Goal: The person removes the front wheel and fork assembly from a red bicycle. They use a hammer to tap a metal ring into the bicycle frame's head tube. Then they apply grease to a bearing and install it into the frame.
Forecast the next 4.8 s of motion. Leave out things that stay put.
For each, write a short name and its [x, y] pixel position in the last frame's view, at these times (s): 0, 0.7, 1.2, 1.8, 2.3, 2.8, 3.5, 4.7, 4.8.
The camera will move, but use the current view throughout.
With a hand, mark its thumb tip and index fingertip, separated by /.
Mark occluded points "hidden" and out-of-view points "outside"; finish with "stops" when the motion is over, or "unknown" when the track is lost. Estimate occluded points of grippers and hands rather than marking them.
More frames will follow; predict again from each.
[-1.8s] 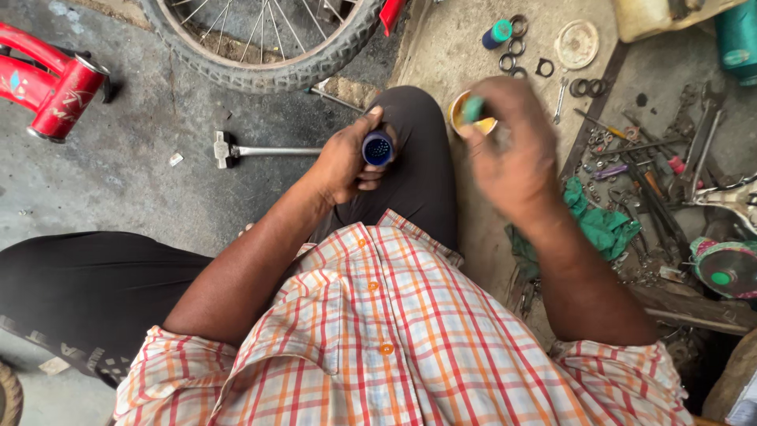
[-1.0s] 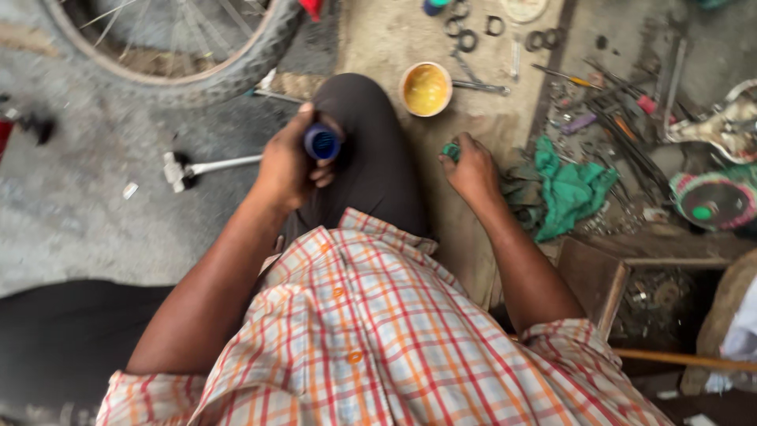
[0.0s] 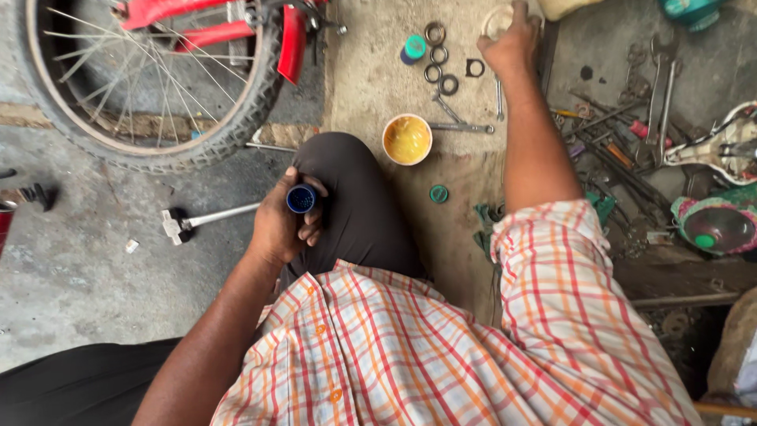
small open blue bottle: [300, 199] [299, 205] [304, 206] [406, 186] [520, 134] stops
round off-white grease tub lid: [502, 25] [402, 147] [417, 150] [458, 153] stops
metal bearing ring: [438, 54] [438, 54] [438, 54] [438, 54] [438, 54] [438, 57] [370, 154] [298, 234] [303, 235]
left hand: [286, 169]/[319, 192] [289, 187]/[321, 209] [302, 182]/[329, 206] [402, 162]/[416, 176] [361, 160]/[355, 156] [364, 163]/[361, 153] [357, 163]/[367, 171] [253, 266]/[273, 266] [242, 277]/[266, 278]
right hand: [476, 27]/outside [394, 182]/[401, 127] [396, 185]/[438, 127] [418, 211]/[437, 178] [513, 131]/[545, 113] [436, 63]/[445, 46] [400, 160]/[400, 156] [422, 233]/[363, 216] [396, 257]/[314, 258]

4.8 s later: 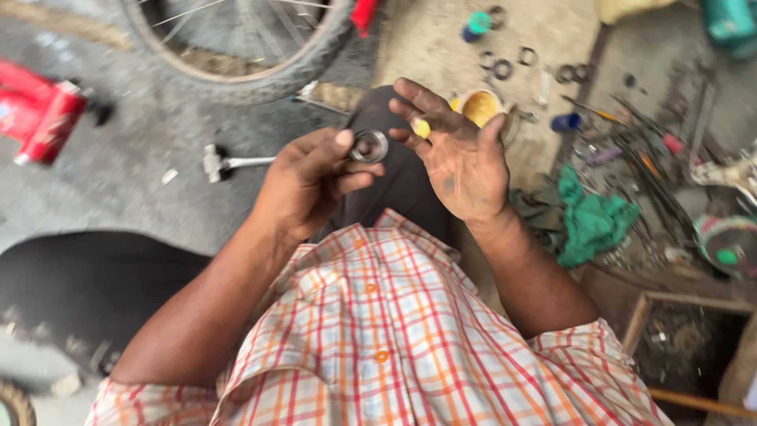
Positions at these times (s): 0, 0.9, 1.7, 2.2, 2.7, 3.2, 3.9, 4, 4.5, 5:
metal bearing ring: [369, 147] [300, 167] [323, 174] [317, 163] [331, 174] [328, 161] [335, 174] [331, 170] [329, 181] [323, 160]
left hand: [338, 134]/[354, 147] [256, 151]/[281, 163] [277, 173]/[292, 182] [283, 184]/[282, 187] [299, 195]/[299, 194] [333, 192]/[315, 186] [298, 161]/[322, 171] [292, 158]/[318, 169] [288, 159]/[316, 177] [282, 155]/[308, 161]
right hand: [504, 117]/[418, 117] [423, 171]/[322, 124] [452, 211]/[377, 96] [452, 251]/[402, 114] [471, 219]/[398, 100] [331, 179]/[392, 95] [338, 208]/[378, 119] [360, 229]/[381, 117] [439, 205]/[391, 96] [436, 248]/[402, 117]

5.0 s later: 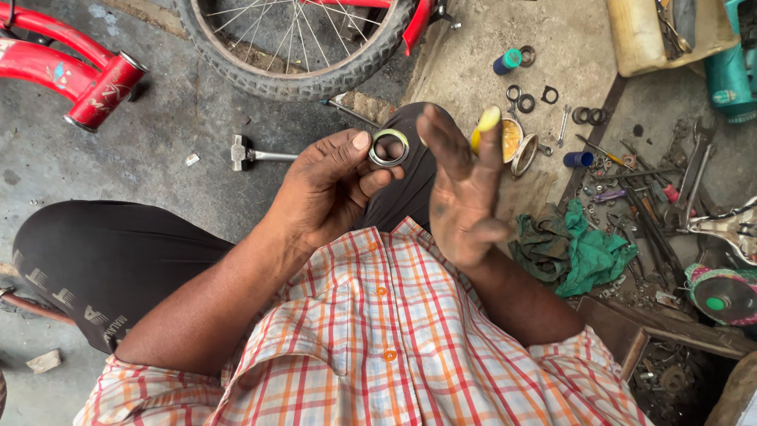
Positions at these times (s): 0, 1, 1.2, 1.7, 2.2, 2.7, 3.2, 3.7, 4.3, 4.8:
metal bearing ring: [388, 148] [402, 160] [403, 157] [403, 142] [396, 141] [401, 136] [400, 134] [406, 148] [402, 159] [409, 165]
left hand: [358, 136]/[378, 145] [372, 153]/[386, 165] [374, 152]/[387, 164] [379, 154]/[384, 158] [382, 155]/[381, 158] [392, 154]/[386, 154] [393, 156]/[384, 154] [409, 179]/[405, 166] [385, 141]/[404, 157] [390, 143]/[411, 162]
right hand: [502, 233]/[482, 114] [536, 190]/[445, 140] [542, 185]/[454, 130] [492, 245]/[484, 119] [526, 218]/[476, 104] [445, 262]/[480, 142] [462, 261]/[483, 148] [409, 165]/[488, 98] [461, 243]/[485, 138] [493, 223]/[441, 153]

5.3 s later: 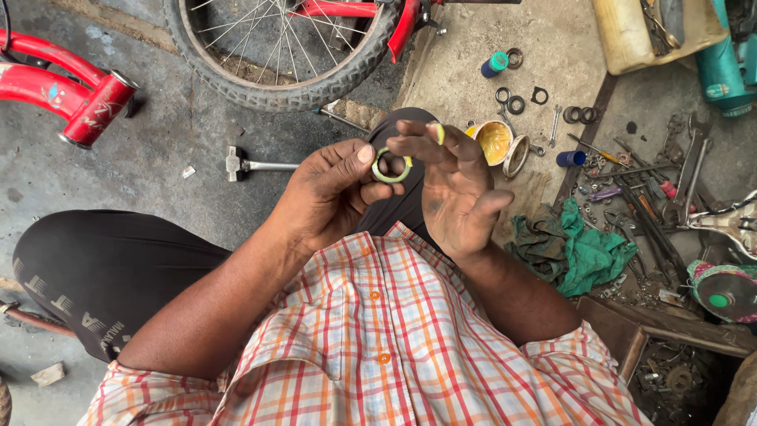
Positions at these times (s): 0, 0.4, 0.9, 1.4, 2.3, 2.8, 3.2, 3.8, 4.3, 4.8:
metal bearing ring: [392, 164] [393, 158] [391, 177] [491, 193] [437, 93] [446, 90] stops
metal bearing ring: [503, 95] [503, 95] [503, 95] [503, 95] [503, 95] [506, 80] [509, 67] [416, 130] [390, 140] [381, 150]
left hand: [362, 146]/[382, 160] [380, 160]/[385, 161] [408, 195]/[406, 178] [396, 175]/[394, 172] [485, 81]/[490, 68] [402, 55]/[402, 45] [413, 49]/[413, 35] [414, 104]/[424, 121] [360, 108]/[385, 127] [344, 123]/[368, 141]
right hand: [510, 207]/[439, 131] [434, 204]/[475, 135] [424, 189]/[485, 145] [501, 195]/[547, 166] [520, 141]/[573, 106] [485, 59]/[507, 9] [504, 64]/[536, 9] [434, 136]/[476, 57] [429, 219]/[443, 113] [489, 160]/[424, 86]

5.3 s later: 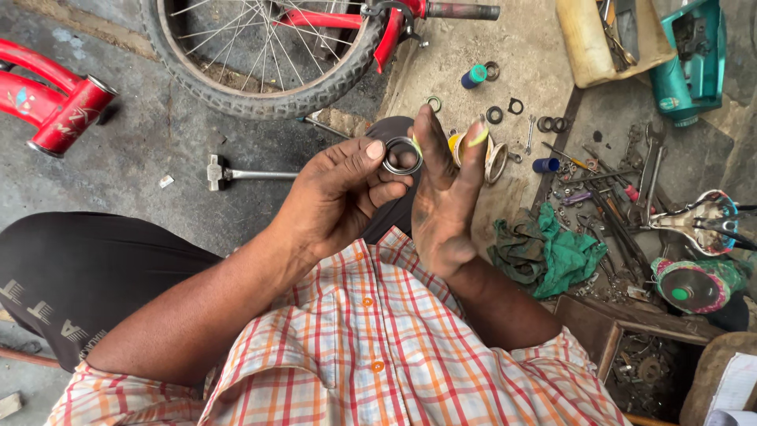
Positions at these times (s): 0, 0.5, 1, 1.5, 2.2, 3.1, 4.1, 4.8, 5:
metal bearing ring: [401, 156] [412, 160] [415, 165] [421, 172] [415, 166] [426, 182] [429, 171] [419, 152] [411, 165]
left hand: [370, 145]/[393, 151] [381, 150]/[403, 157] [388, 154]/[407, 159] [398, 162]/[413, 169] [390, 154]/[409, 162] [405, 170]/[419, 178] [411, 175]/[413, 178] [414, 182]/[414, 166] [395, 158]/[410, 162]
right hand: [476, 253]/[481, 133] [520, 198]/[435, 139] [536, 193]/[440, 161] [539, 160]/[452, 166] [507, 222]/[435, 152] [561, 169]/[448, 163] [559, 194]/[457, 155] [416, 170]/[475, 109] [411, 187]/[482, 109]

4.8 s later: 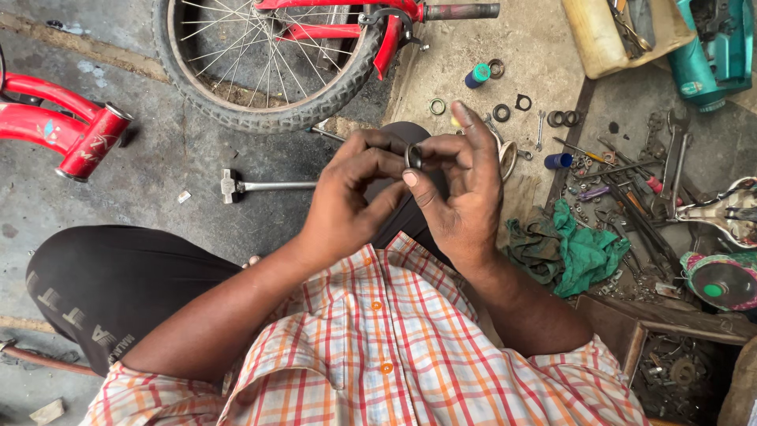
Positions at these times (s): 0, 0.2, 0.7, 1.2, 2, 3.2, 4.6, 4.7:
metal bearing ring: [413, 157] [406, 170] [407, 181] [410, 177] [413, 164] [421, 168] [377, 131] [379, 117]
left hand: [405, 188]/[404, 173] [385, 165]/[401, 168] [375, 159]/[402, 173] [378, 161]/[403, 174] [383, 163]/[396, 171] [393, 167]/[402, 173] [363, 128]/[371, 129] [368, 115]/[374, 119]
right hand: [406, 176]/[461, 112] [401, 194]/[465, 112] [478, 240]/[425, 159] [523, 186]/[420, 168] [460, 237]/[449, 146] [530, 183]/[437, 167] [483, 149]/[490, 143] [467, 129]/[476, 120]

